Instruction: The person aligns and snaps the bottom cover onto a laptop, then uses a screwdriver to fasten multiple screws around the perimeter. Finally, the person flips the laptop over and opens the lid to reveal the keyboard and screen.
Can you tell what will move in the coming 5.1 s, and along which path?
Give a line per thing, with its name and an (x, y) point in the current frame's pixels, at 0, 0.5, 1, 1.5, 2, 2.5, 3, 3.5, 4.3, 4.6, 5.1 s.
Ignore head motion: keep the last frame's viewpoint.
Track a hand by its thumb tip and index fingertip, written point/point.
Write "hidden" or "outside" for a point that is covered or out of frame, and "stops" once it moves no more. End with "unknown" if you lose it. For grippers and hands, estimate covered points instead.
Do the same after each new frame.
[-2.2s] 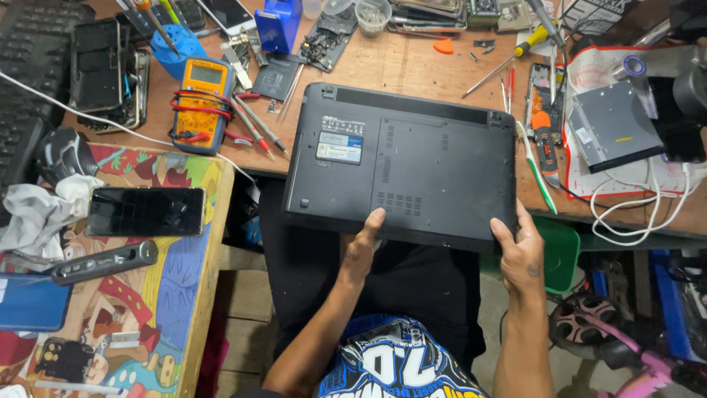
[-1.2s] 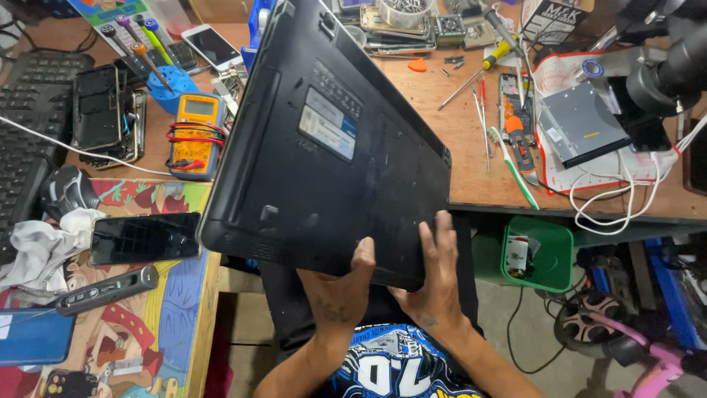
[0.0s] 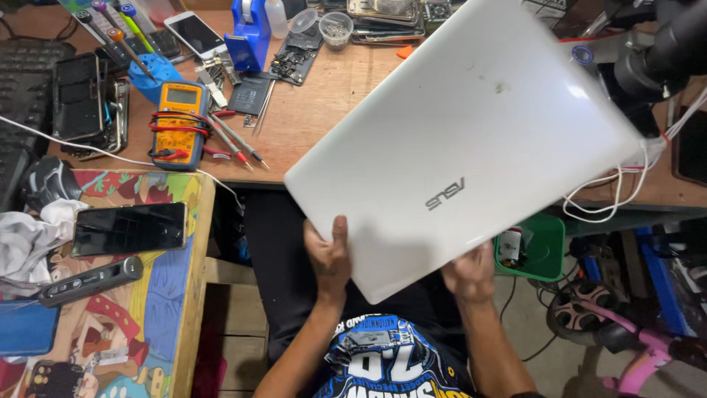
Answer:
white ASUS laptop with black underside: (464, 149) (387, 206) (391, 206) (394, 152) (390, 152) (392, 152) (389, 150) (394, 147) (390, 141) (395, 142) (397, 143)
left hand: (341, 218)/(334, 213) (302, 227)/(290, 224) (295, 196)/(297, 196) (291, 227)/(286, 208) (295, 222)/(283, 204) (299, 222)/(284, 204) (299, 214)/(278, 198) (307, 205)/(292, 186) (282, 198)/(266, 179) (301, 121)/(287, 104) (285, 112)/(276, 88)
right hand: (477, 244)/(451, 222) (415, 271)/(410, 238) (415, 271)/(406, 249) (408, 212)/(402, 197) (472, 231)/(477, 229) (476, 220)/(503, 198) (482, 216)/(500, 192) (526, 167)/(531, 159) (566, 77)/(584, 65) (562, 78)/(562, 78) (475, 115)/(470, 93)

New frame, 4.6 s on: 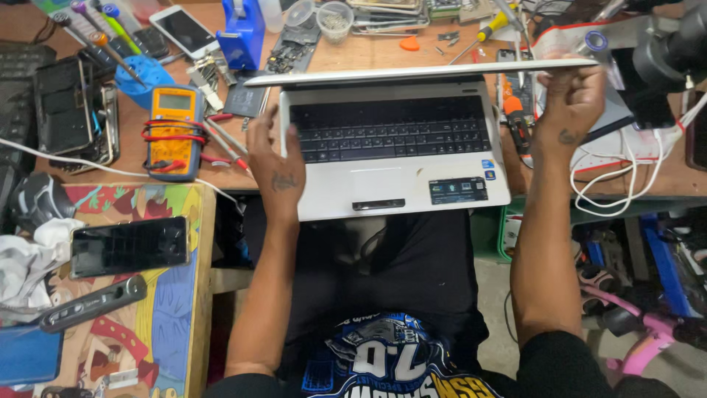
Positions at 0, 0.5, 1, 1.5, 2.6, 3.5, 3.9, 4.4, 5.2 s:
left hand: (291, 122)/(275, 104) (272, 111)/(262, 85) (272, 105)/(272, 88) (271, 106)/(269, 90) (273, 107)/(276, 92) (316, 180)/(333, 150) (379, 185)/(398, 197) (380, 184)/(400, 198) (385, 182)/(406, 192)
right hand: (565, 66)/(564, 65) (472, 105)/(466, 82) (460, 113)/(463, 89) (507, 114)/(467, 90) (488, 111)/(466, 85) (482, 116)/(463, 83) (483, 113)/(465, 84) (482, 116)/(464, 85) (393, 142)/(406, 106)

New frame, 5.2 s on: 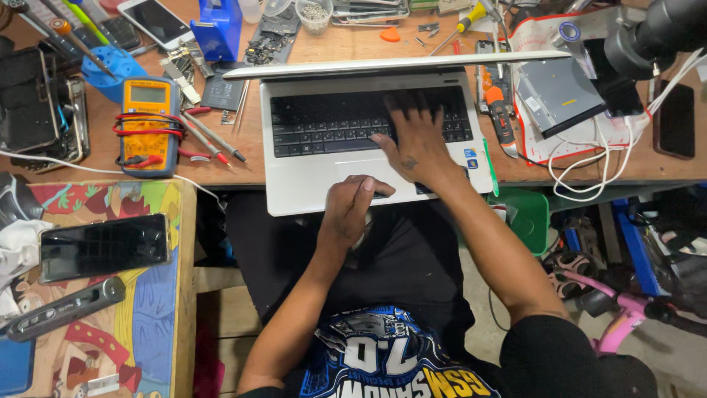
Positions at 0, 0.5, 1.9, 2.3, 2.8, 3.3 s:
white ASUS laptop with black underside: (373, 135) (372, 133) (373, 143) (373, 143) (374, 143) (367, 151)
left hand: (369, 179)/(391, 188) (361, 180)/(379, 189) (328, 215)/(351, 216) (318, 197)/(319, 185) (323, 195)/(316, 185) (288, 220)/(308, 212)
right hand: (377, 138)/(389, 103) (393, 143)/(403, 115) (398, 202)/(392, 194) (405, 228)/(406, 219) (418, 203)/(402, 197) (399, 194)/(389, 179)

